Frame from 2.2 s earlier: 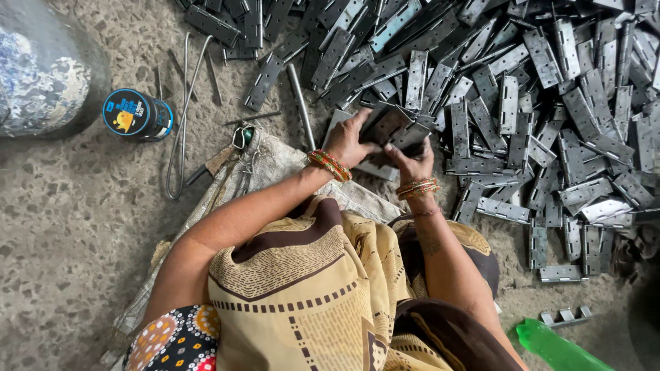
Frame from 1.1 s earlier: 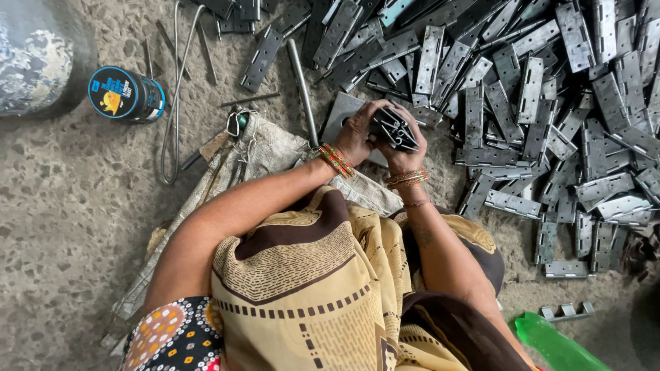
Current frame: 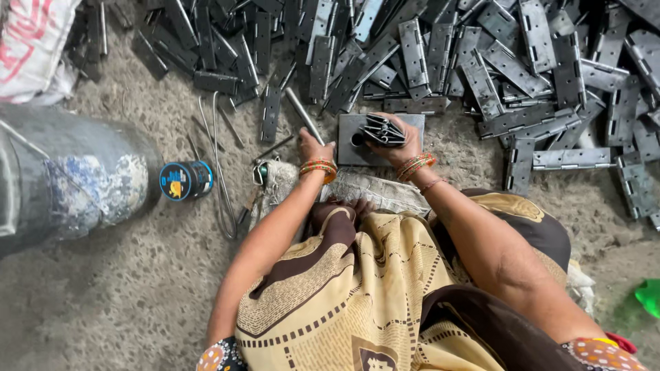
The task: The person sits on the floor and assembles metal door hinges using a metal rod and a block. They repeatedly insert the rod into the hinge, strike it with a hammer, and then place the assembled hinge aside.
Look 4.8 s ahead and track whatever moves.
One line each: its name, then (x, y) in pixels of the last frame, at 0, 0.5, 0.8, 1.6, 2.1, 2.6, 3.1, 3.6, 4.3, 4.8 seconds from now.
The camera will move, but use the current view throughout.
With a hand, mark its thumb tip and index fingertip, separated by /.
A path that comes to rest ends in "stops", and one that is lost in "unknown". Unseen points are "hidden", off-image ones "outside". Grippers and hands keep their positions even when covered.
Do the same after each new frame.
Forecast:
bundle of metal hinges: (379, 132) (384, 130) (381, 130) (382, 138) (379, 133) (379, 135) (373, 133) (371, 135) (366, 130) (367, 138)
thick steel rod: (304, 116) (319, 106) outside outside (388, 133) (82, 277) (363, 89) (399, 140) (208, 184) (317, 66)
left hand: (331, 144)/(307, 133) (309, 127)/(313, 133) outside (161, 119)/(155, 84) (356, 171)/(355, 159) (187, 250)/(200, 198) (333, 148)/(337, 145) (364, 165)/(356, 154) (302, 189)/(298, 162) (310, 151)/(316, 148)
right hand: (369, 143)/(374, 117) (375, 140)/(380, 115) (372, 142)/(378, 117) (375, 147)/(381, 127) (370, 145)/(375, 127) (370, 143)/(376, 124) (367, 143)/(373, 124) (366, 140)/(370, 123) (362, 143)/(367, 124) (361, 146)/(366, 129)

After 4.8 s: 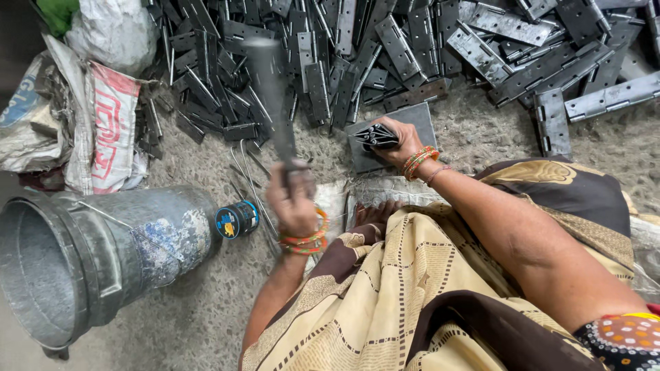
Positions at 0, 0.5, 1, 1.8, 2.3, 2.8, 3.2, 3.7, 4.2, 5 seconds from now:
bundle of metal hinges: (376, 137) (377, 142) (382, 134) (381, 132) (380, 131) (405, 114) (418, 109) (384, 155) (369, 147) (54, 256)
thick steel rod: (274, 108) (380, 145) (105, 271) (100, 273) (357, 134) (320, 133) (308, 140) (303, 151) stops
left hand: (298, 176)/(306, 170) (370, 177)/(363, 180) (196, 243)/(204, 209) (224, 230)/(229, 201) (353, 170)/(348, 174) (346, 144)/(346, 151) (362, 147)/(349, 143) (396, 191)/(399, 164) (365, 186)/(362, 163) (50, 240)/(63, 218)
right hand: (374, 146)/(373, 129) (376, 148)/(373, 130) (378, 143)/(376, 127) (374, 141)/(373, 124) (378, 139)/(377, 121) (396, 129)/(401, 114) (406, 101)/(424, 102) (382, 164)/(386, 152) (371, 169)/(372, 153) (399, 163)/(395, 129)

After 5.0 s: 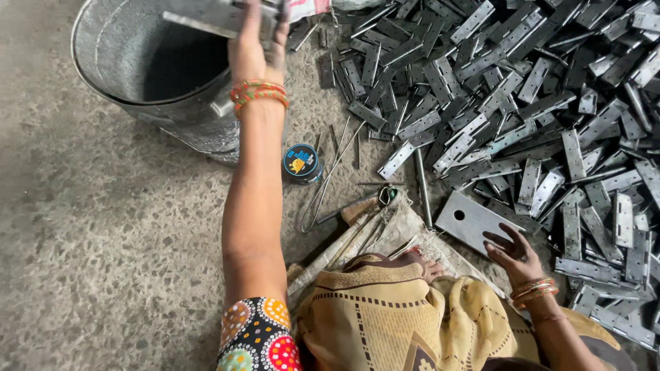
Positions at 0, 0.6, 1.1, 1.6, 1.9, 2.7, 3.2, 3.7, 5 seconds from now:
metal door hinge: (397, 159) (397, 159) (397, 159) (416, 120) (454, 124) (506, 88) (467, 200) (481, 207) (472, 222)
left hand: (256, 5)/(267, 2) (360, 92)/(360, 88) (396, 134)/(390, 119) (394, 139)/(395, 130) (440, 131)/(436, 121) (520, 97)/(509, 84) (453, 214)/(451, 206) (469, 215)/(462, 211) (434, 149)/(429, 129)
right hand: (491, 246)/(498, 222) (496, 235)/(501, 220) (501, 226)/(504, 215) (485, 220)/(489, 209) (482, 217)/(485, 211) (471, 220)/(471, 213) (473, 212)/(467, 214) (478, 208)/(477, 204) (483, 223)/(492, 216)

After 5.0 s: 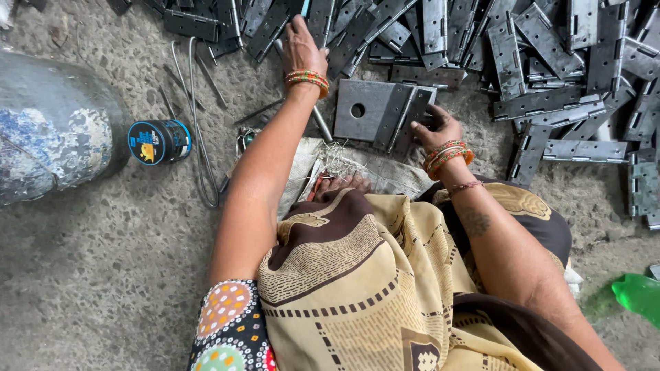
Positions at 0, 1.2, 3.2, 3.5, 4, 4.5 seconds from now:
metal door hinge: (404, 118) (381, 106) stops
metal door hinge: hidden (351, 77) (399, 107) (399, 107) (399, 107) hidden
metal door hinge: (322, 21) hidden hidden (322, 22) (415, 110) (399, 106)
left hand: (325, 50)/(303, 27) (345, 107)/(337, 99) unknown
right hand: (414, 121)/(422, 106) (417, 111)/(421, 99) (407, 115)/(416, 96) (404, 116)/(415, 99) (416, 107)/(419, 102) (400, 119)/(426, 91)

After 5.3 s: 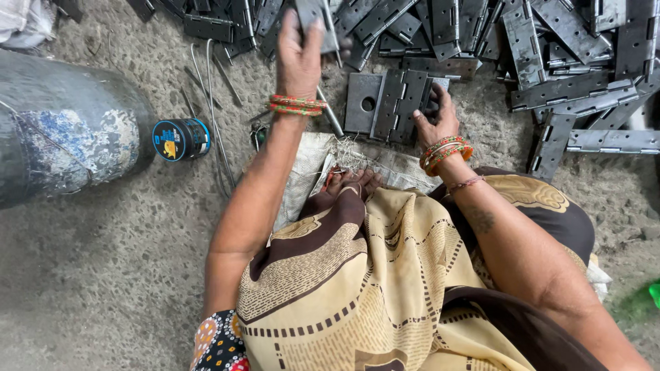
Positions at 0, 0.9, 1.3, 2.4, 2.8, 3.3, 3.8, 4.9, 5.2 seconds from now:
metal door hinge: (318, 26) (383, 85) (425, 91) (395, 100) (342, 68) (358, 84) (332, 47) (396, 101) (396, 100)
left hand: (319, 25)/(321, 19) (378, 114)/(372, 107) (406, 121)/(401, 107) (378, 108)/(381, 104) (340, 94)/(329, 82) (341, 99)/(336, 97) (332, 75)/(332, 72) (376, 113)/(369, 97) (373, 118)/(376, 100)
right hand: (417, 114)/(435, 86) (417, 98)/(425, 84) (430, 90)/(410, 92) (420, 93)/(414, 92) (420, 102)/(432, 89) (414, 107)/(435, 93) (415, 104)/(435, 90) (419, 99)/(428, 96) (412, 95)/(429, 97)

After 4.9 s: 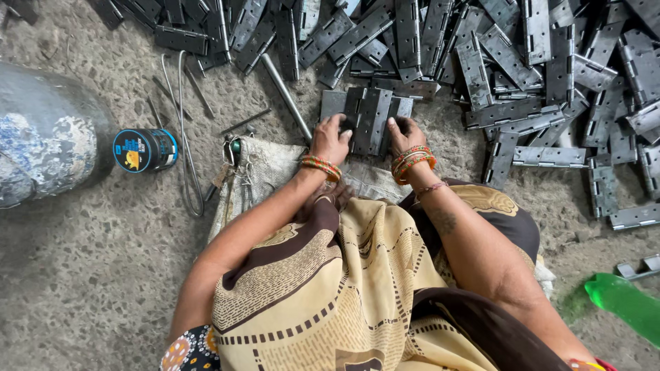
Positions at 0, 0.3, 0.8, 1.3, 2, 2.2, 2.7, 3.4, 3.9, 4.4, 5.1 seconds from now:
thick steel rod: (288, 98) (288, 98) (288, 98) (288, 98) (288, 98) (288, 98) (280, 91) (257, 25) (374, 108) outside outside
bundle of metal hinges: hidden hidden (380, 125) (373, 126) (369, 119) (371, 121) (371, 117) (367, 113) (365, 113) stops
left hand: (350, 132)/(344, 117) (348, 137)/(351, 120) (357, 141)/(363, 128) (360, 141)/(351, 117) (356, 125)/(357, 98) (345, 128)/(351, 96) (304, 120)/(281, 105) (260, 92)/(260, 73) (339, 144)/(335, 123) outside (266, 109)/(280, 103)
right hand: (390, 120)/(397, 118) (384, 116)/(399, 119) (370, 127)/(391, 123) (368, 129)/(383, 115) (356, 133)/(370, 100) (356, 133)/(362, 101) (353, 125)/(361, 100) (356, 122)/(364, 94) (354, 121)/(362, 97) (354, 124)/(360, 103) (352, 124)/(358, 104)

